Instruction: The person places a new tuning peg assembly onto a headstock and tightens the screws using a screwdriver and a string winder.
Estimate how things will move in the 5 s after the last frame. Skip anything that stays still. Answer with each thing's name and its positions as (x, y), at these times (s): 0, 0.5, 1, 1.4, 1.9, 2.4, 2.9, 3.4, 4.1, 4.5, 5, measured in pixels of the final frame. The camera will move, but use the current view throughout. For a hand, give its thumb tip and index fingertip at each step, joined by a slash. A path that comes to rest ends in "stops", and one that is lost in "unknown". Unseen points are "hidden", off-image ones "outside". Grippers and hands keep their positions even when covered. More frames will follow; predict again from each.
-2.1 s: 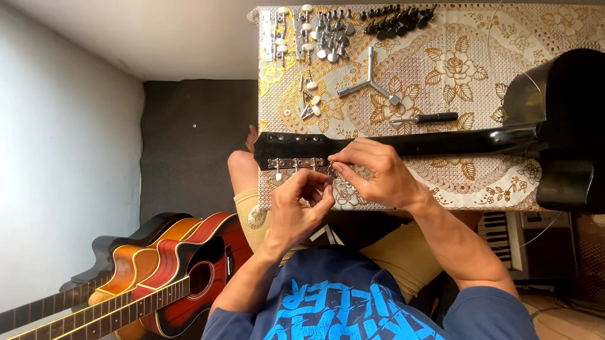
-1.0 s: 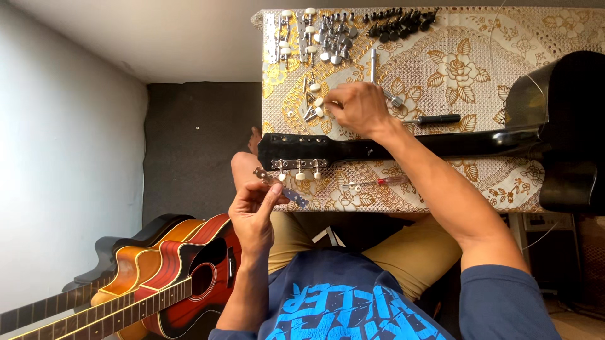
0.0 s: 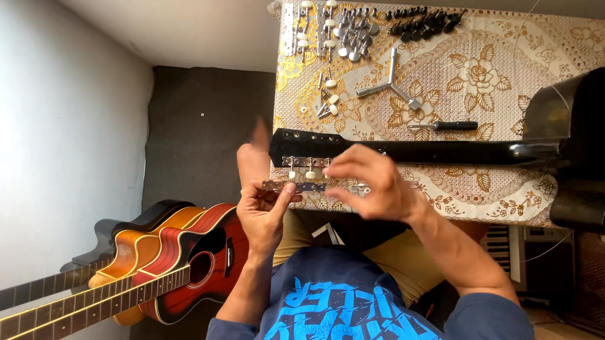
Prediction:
metal tuner mounting plate: (296, 187) (316, 183) (356, 186) (361, 176) (324, 138) (303, 136) (302, 136) (302, 136) (313, 138) (313, 138) (318, 136)
left hand: (291, 186)/(282, 188) (311, 189)/(300, 173) (350, 214)/(348, 211) (360, 207)/(359, 206) (251, 145)/(249, 135) (284, 137)/(278, 123) (283, 135)/(279, 124) (284, 136)/(279, 124) (284, 135)/(280, 122) (286, 135)/(281, 123) (295, 138)/(288, 122)
right hand: (326, 193)/(325, 177) (336, 190)/(335, 181) (367, 176)/(373, 172) (355, 189)/(365, 180) (330, 141)/(327, 143) (310, 140)/(309, 141) (310, 139)/(307, 141) (309, 141)/(305, 139) (374, 97)/(372, 94) (344, 107)/(345, 107) (345, 118)/(342, 119)

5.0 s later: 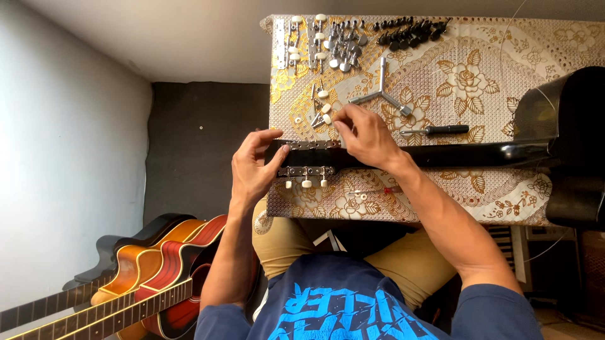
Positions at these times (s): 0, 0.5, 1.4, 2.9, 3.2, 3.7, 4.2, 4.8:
metal tuner mounting plate: (311, 144) (340, 141) stops
left hand: (289, 147)/(282, 132) (292, 142)/(292, 135) (318, 207)/(322, 207) (291, 198)/(297, 195) (307, 200)/(311, 199) (318, 204)/(322, 202) (322, 202)/(325, 200) (335, 137)/(332, 135)
right hand: (337, 126)/(335, 127) (349, 124)/(349, 124) (386, 157)/(375, 164) (377, 196)/(377, 198) (375, 210)/(358, 196) (350, 216)/(330, 205) (352, 213)/(330, 202) (397, 193)/(384, 177)

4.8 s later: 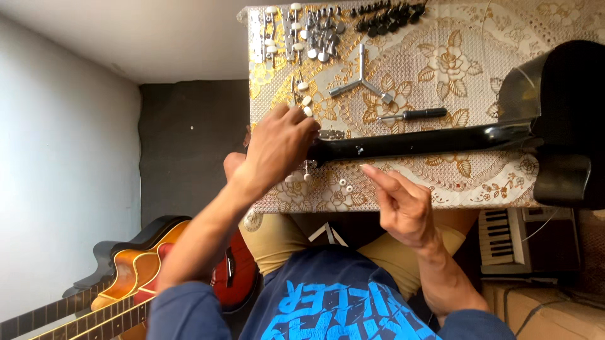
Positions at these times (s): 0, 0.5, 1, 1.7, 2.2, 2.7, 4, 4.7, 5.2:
metal tuner mounting plate: (327, 134) (327, 136) (315, 119) (294, 147) (281, 144) (279, 142) (258, 144) hidden hidden
left hand: (314, 131)/(311, 129) (309, 130)/(304, 129) (305, 123)/(305, 118) (281, 142)/(281, 138) (269, 156)/(270, 140) (267, 152)/(269, 139) (265, 152)/(264, 136) (263, 156)/(264, 140) (264, 157)/(259, 157)
right hand: (378, 183)/(364, 168) (409, 184)/(399, 169) (400, 170)/(386, 155) (309, 139)/(286, 127) (299, 130)/(273, 117) (304, 137)/(280, 125) (282, 140)/(273, 147) (273, 142)/(286, 150) (255, 139)/(268, 144)

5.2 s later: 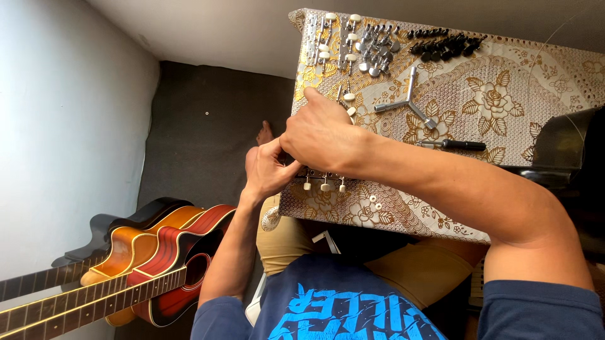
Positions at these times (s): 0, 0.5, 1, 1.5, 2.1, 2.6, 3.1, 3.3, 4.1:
left hand: (301, 157)/(296, 156) (305, 157)/(299, 155) (303, 157)/(297, 154) (302, 157)/(297, 152) (299, 158)/(296, 156) (302, 150)/(300, 142) (298, 148)/(298, 147) (302, 147)/(302, 145) (302, 150)/(304, 140)
right hand: (301, 138)/(311, 146) (306, 139)/(314, 144) (304, 138)/(309, 143) (305, 138)/(311, 143) (303, 139)/(309, 146) (294, 140)/(301, 145) (307, 138)/(313, 141) (325, 137)/(311, 138) (341, 143)/(318, 136)

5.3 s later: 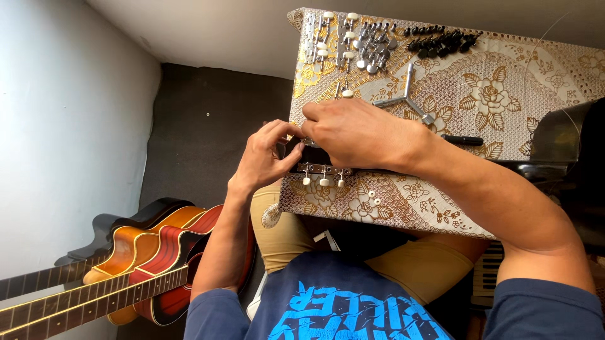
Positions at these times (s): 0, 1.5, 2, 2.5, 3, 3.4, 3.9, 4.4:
right hand: (335, 131)/(326, 136) (333, 133)/(316, 134) (337, 136)/(315, 135) (337, 134)/(315, 133) (335, 133)/(319, 134) (334, 132)/(319, 134) (335, 131)/(316, 132) (330, 126)/(308, 126)

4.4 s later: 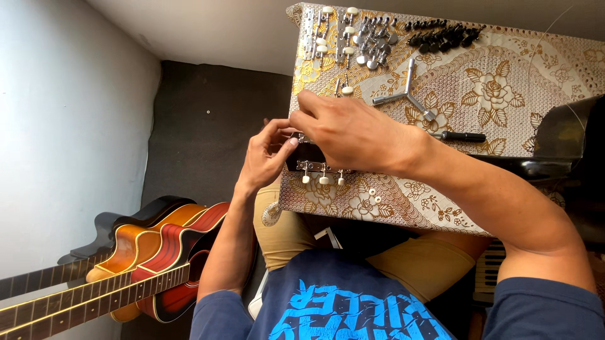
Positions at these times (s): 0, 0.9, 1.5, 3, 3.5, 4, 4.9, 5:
metal tuner mounting plate: (302, 138) (313, 139) (314, 141) (328, 140) stops
small red-handled screwdriver: hidden (311, 131) (315, 133) (344, 115) (423, 245) (409, 226) hidden hidden
left hand: (296, 141)/(298, 126) (300, 142)/(305, 129) (298, 141)/(304, 130) (280, 134)/(280, 129) (372, 227)/(374, 221) (361, 215)/(361, 211) stops
right hand: (328, 123)/(306, 123) (327, 124)/(323, 124) (317, 128)/(332, 124) (332, 128)/(331, 125) (376, 224)/(373, 225) (405, 226)/(393, 199) (404, 220)/(377, 209) (403, 219)/(376, 208)

